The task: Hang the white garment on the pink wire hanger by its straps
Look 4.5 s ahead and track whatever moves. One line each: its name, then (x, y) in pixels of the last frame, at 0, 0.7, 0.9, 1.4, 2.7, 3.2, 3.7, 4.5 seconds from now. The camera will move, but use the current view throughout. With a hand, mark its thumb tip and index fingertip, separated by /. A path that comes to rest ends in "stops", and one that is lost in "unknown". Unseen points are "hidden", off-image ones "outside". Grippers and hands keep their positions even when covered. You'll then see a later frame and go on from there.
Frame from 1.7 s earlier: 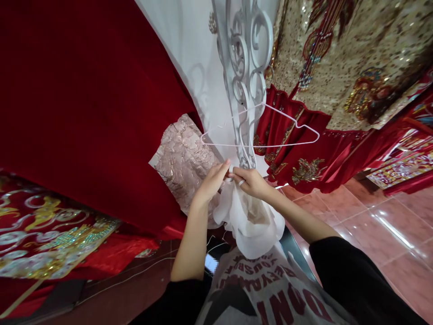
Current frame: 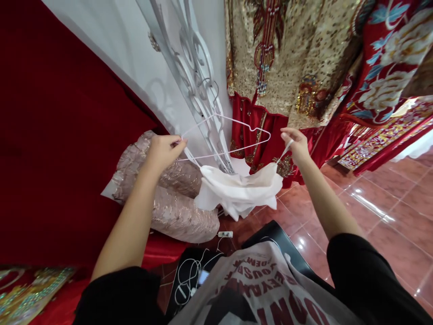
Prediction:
white garment: (240, 190) (243, 184) (246, 184) (240, 185) hidden (238, 185) (232, 187) (228, 184)
left hand: (186, 142)/(177, 151) (190, 142)/(181, 152) (193, 143)/(183, 153) (189, 142)/(180, 152) (188, 174)/(170, 171) (208, 201)/(210, 198) (189, 199)/(192, 189) (147, 170)/(149, 159)
right hand: (278, 132)/(280, 132) (265, 120)/(269, 125) (280, 130)/(284, 132) (264, 129)/(272, 129) unknown

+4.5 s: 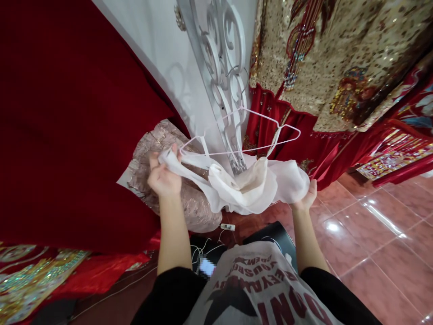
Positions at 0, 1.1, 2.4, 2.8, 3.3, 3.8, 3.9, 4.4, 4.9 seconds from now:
white garment: (242, 185) (257, 178) (245, 184) (249, 185) (220, 191) (237, 196) (242, 194) (240, 190) (246, 187)
pink wire hanger: (242, 130) (242, 130) (241, 131) (242, 132) (245, 132) (233, 135) (233, 135) (224, 135) (232, 136)
left hand: (163, 162)/(165, 150) (206, 142)/(205, 139) (225, 162)/(220, 162) (208, 155)/(206, 163) (160, 152)/(152, 146) (199, 160)/(204, 160) (197, 151)/(205, 156) (191, 140)/(198, 156) (194, 140)/(201, 156)
right hand: (311, 178)/(301, 171) (315, 120)/(318, 118) (230, 155)/(231, 156) (232, 157)/(230, 157) (233, 157)/(234, 158) (222, 160)/(220, 159) (224, 162)/(220, 158) (270, 139)/(262, 133) (295, 136)/(291, 137)

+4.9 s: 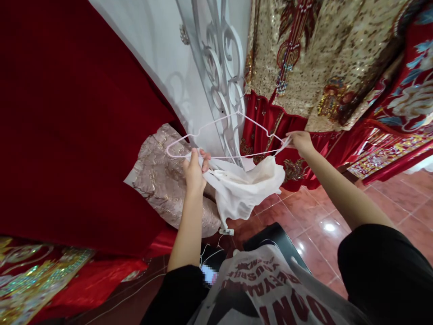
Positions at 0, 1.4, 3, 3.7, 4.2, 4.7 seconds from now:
white garment: (245, 185) (237, 210) (229, 196) (250, 193) (264, 184) (257, 184)
pink wire hanger: (231, 136) (242, 134) (241, 134) (245, 135) stops
left hand: (196, 140)/(202, 155) (211, 186)/(218, 182) (194, 154)/(191, 149) (210, 145)/(202, 152) (210, 145)/(201, 152) (209, 140)/(205, 149)
right hand: (288, 136)/(284, 137) (226, 182)/(230, 188) (238, 151)/(245, 160) (292, 146)/(283, 143) (287, 126)/(286, 126) (275, 136)/(285, 135)

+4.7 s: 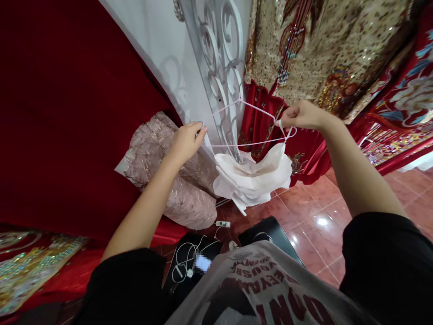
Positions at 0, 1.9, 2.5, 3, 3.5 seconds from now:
white garment: (253, 177) (240, 180) (228, 177) (228, 180) (220, 183)
right hand: (273, 128)/(284, 127) (252, 165)/(245, 156) (241, 189)/(233, 181) (240, 194)/(236, 188) (236, 189)/(230, 182)

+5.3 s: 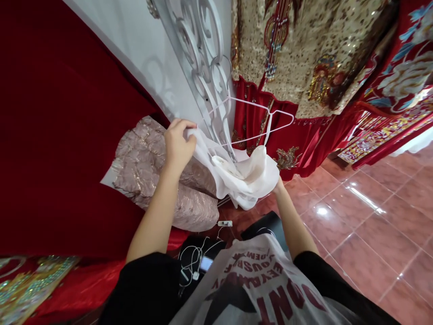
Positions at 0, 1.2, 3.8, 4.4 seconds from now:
left hand: (189, 139)/(197, 131) (185, 145)/(181, 138) (190, 132)/(198, 128) (205, 151)/(198, 152)
right hand: (267, 167)/(265, 166) (286, 146)/(284, 138) (271, 125)/(275, 135) (282, 121)/(280, 136)

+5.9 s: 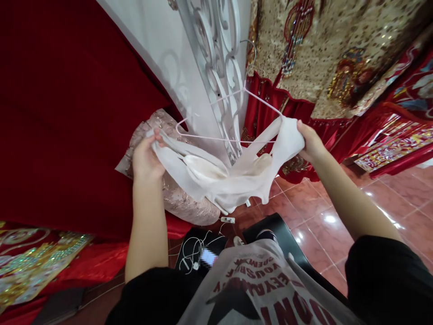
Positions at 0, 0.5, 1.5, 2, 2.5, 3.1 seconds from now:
white garment: (231, 177) (236, 185) (239, 189) (237, 193) (239, 196) (235, 199)
pink wire hanger: (237, 117) (225, 114) (201, 108) (205, 109) (203, 110) (198, 108)
left hand: (157, 131)/(158, 136) (199, 174)/(194, 178) (206, 188)/(206, 182) (194, 191)/(194, 188) (199, 191)/(197, 190) (194, 197)/(191, 198)

